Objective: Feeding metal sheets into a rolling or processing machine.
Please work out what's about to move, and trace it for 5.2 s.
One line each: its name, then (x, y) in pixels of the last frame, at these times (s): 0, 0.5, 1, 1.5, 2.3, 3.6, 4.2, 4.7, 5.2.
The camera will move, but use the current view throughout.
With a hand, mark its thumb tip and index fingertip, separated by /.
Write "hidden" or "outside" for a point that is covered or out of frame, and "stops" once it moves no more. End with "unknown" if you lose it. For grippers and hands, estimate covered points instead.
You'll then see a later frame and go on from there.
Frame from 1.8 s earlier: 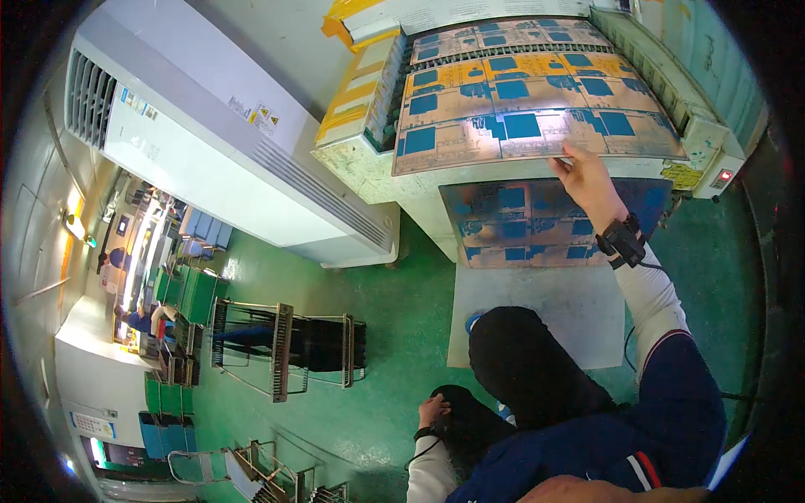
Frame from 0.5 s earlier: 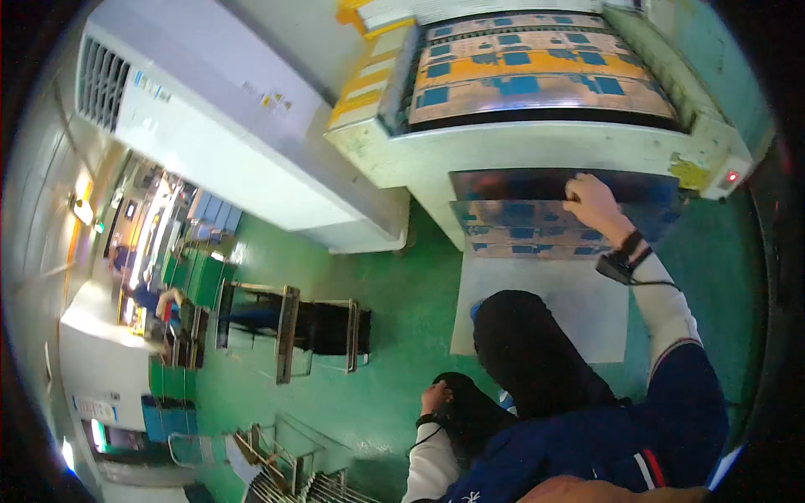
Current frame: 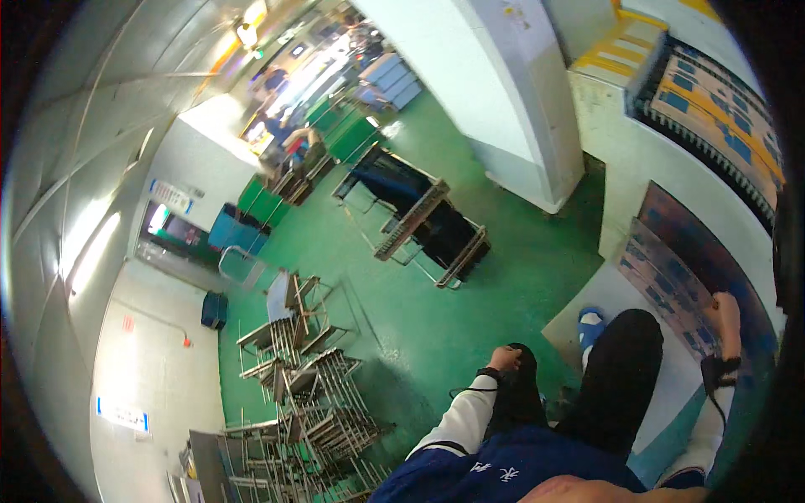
copper sheet with blue pattern: (675, 292) (671, 292) (686, 295) (771, 212) (751, 207) (749, 197) (766, 170) stops
copper sheet with blue pattern: (698, 249) (698, 249) (698, 249) (698, 249) (698, 249) (698, 249) (698, 249) (689, 295) (673, 299)

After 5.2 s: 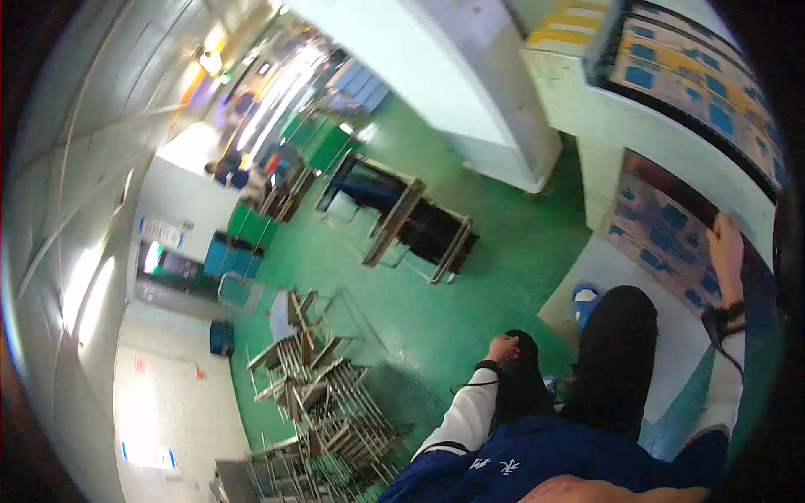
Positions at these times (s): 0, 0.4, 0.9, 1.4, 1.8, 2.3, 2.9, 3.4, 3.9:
copper sheet with blue pattern: (669, 241) (662, 254) (682, 245) (710, 200) (720, 159) stops
right hand: (711, 233)/(718, 226) (707, 256)/(711, 251) (718, 268)/(722, 251) unknown

